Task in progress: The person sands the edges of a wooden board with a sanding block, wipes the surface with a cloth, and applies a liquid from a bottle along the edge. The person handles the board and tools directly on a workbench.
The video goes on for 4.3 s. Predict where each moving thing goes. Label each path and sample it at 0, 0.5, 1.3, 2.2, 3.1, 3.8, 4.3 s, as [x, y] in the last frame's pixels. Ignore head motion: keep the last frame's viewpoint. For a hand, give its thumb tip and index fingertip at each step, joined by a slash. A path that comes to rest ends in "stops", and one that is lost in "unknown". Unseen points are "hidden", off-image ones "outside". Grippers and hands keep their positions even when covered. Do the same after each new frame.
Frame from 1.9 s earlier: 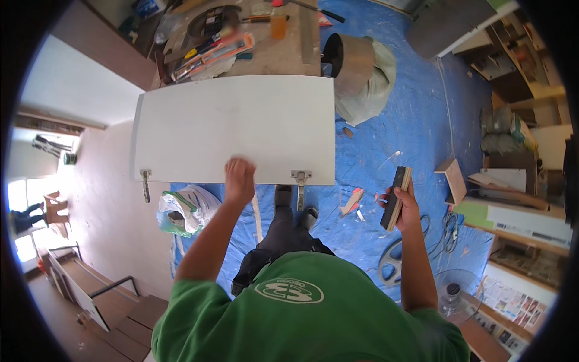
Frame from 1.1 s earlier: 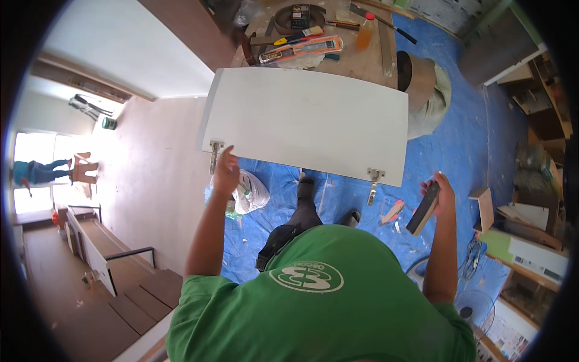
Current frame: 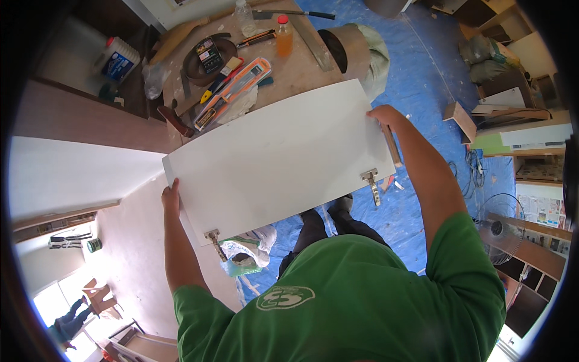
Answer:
cabinet door board with hinges: [280, 159] [283, 163] [273, 116] [294, 161] [271, 181] [293, 182] [280, 168]
wooden sanding block with black sandpaper: [390, 142] [389, 137] [459, 118] [424, 169] [432, 191] [429, 194] [406, 172]
left hand: [177, 178]/[177, 188] [178, 174]/[176, 185] [86, 219]/[87, 200] [121, 218]/[132, 225] [150, 241]/[157, 216] [175, 210]/[187, 215] [173, 208]/[182, 212]
right hand: [365, 114]/[370, 117] [355, 106]/[368, 111] [458, 69]/[452, 69] [430, 124]/[428, 107] [423, 150]/[406, 151] [405, 159]/[402, 162] [382, 143]/[382, 145]

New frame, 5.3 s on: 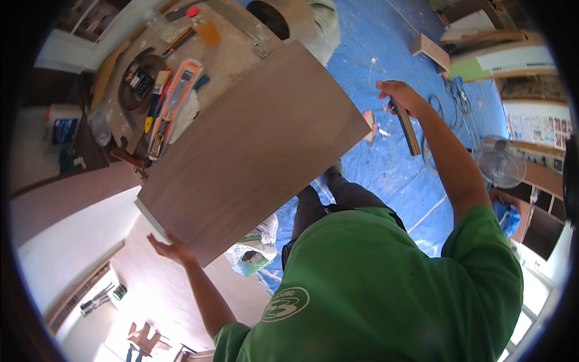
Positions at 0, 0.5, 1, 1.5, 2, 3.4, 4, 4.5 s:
cabinet door board with hinges: [251, 149] [252, 143] [239, 142] [245, 138] [255, 148] stops
wooden sanding block with black sandpaper: [405, 126] [403, 193] [416, 166] [416, 155] [388, 149] [376, 130] [387, 139] [375, 137]
left hand: [167, 227]/[150, 231] [355, 154]/[364, 125] [344, 147]/[357, 119] [346, 127]/[341, 102] [323, 108]/[313, 83] [281, 89]/[254, 79] unknown
right hand: [376, 85]/[377, 92] [407, 161]/[397, 168] [418, 142]/[406, 154] [417, 133]/[405, 143] [381, 132]/[370, 132] [374, 142]/[365, 117] [381, 133]/[371, 126] [368, 120]/[360, 126]

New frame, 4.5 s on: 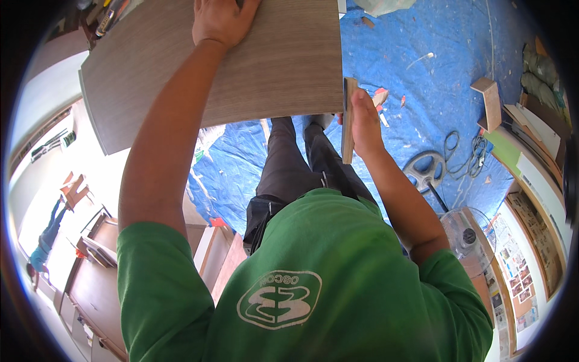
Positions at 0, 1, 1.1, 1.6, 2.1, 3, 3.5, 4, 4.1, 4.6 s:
wooden sanding block with black sandpaper: [348, 120] [344, 99] [344, 121] [345, 100] [338, 3] [359, 4] [350, 27] outside [353, 26] outside
right hand: [353, 95]/[342, 94] [346, 70]/[338, 77] [347, 87]/[337, 94] [346, 62]/[337, 69] outside outside [333, 37]/[342, 5] [327, 1]/outside [334, 33]/[344, 1] outside

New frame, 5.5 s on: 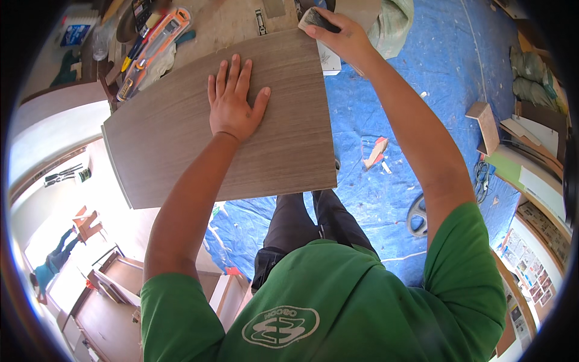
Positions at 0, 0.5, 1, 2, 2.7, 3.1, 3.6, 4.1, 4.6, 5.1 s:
wooden sanding block with black sandpaper: [321, 24] [340, 132] [348, 180] [343, 152] [340, 177] [334, 95] [390, 196] [385, 219] [355, 208] [344, 187]
right hand: [305, 36]/[315, 10] [330, 144]/[335, 106] [335, 192]/[340, 155] [330, 171]/[342, 135] [329, 189]/[341, 154] [319, 115]/[334, 83] [379, 202]/[391, 182] [403, 198]/[388, 191] [356, 191]/[351, 174] [334, 200]/[344, 166]

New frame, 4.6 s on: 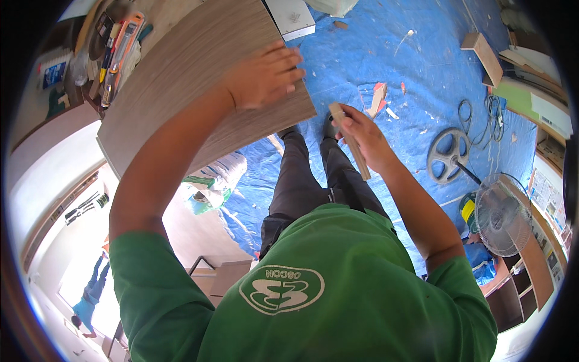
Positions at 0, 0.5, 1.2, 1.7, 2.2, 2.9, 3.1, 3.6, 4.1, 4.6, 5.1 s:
wooden sanding block with black sandpaper: [350, 141] [327, 115] [302, 66] [318, 96] [331, 113] [285, 18] [274, 5] outside outside outside outside
left hand: [290, 87]/[299, 70] [225, 3]/outside [224, 2]/outside [226, 1]/outside [227, 2]/outside [225, 3]/outside [226, 3]/outside stops
right hand: [343, 118]/[338, 106] [321, 134]/[320, 94] [298, 94]/[290, 55] [317, 118]/[307, 79] [327, 128]/[317, 90] [280, 36]/[278, 5] [271, 26]/outside [261, 14]/outside outside outside [253, 4]/outside

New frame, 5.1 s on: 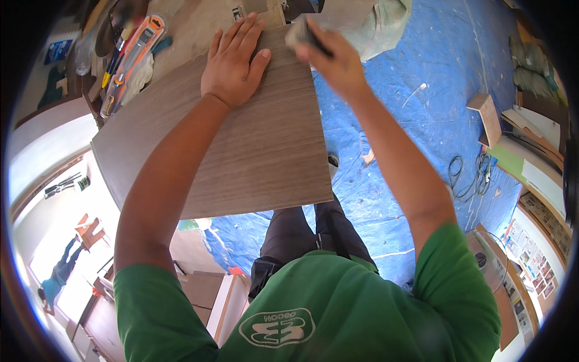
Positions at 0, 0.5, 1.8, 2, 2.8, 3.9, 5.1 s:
wooden sanding block with black sandpaper: [309, 38] [381, 197] [330, 127] [330, 119] [327, 102] [315, 40] [375, 229]
left hand: [268, 50]/[261, 19] [299, 43]/[309, 17] [278, 83]/[269, 47] [279, 83]/[270, 47] [278, 87]/[269, 51] [275, 87]/[269, 52] [298, 17]/[286, 23]
right hand: [299, 57]/[310, 26] [384, 187]/[391, 168] [326, 96]/[330, 80] [329, 91]/[329, 80] [317, 53]/[319, 48] [296, 22]/[307, 12] [380, 210]/[382, 208]

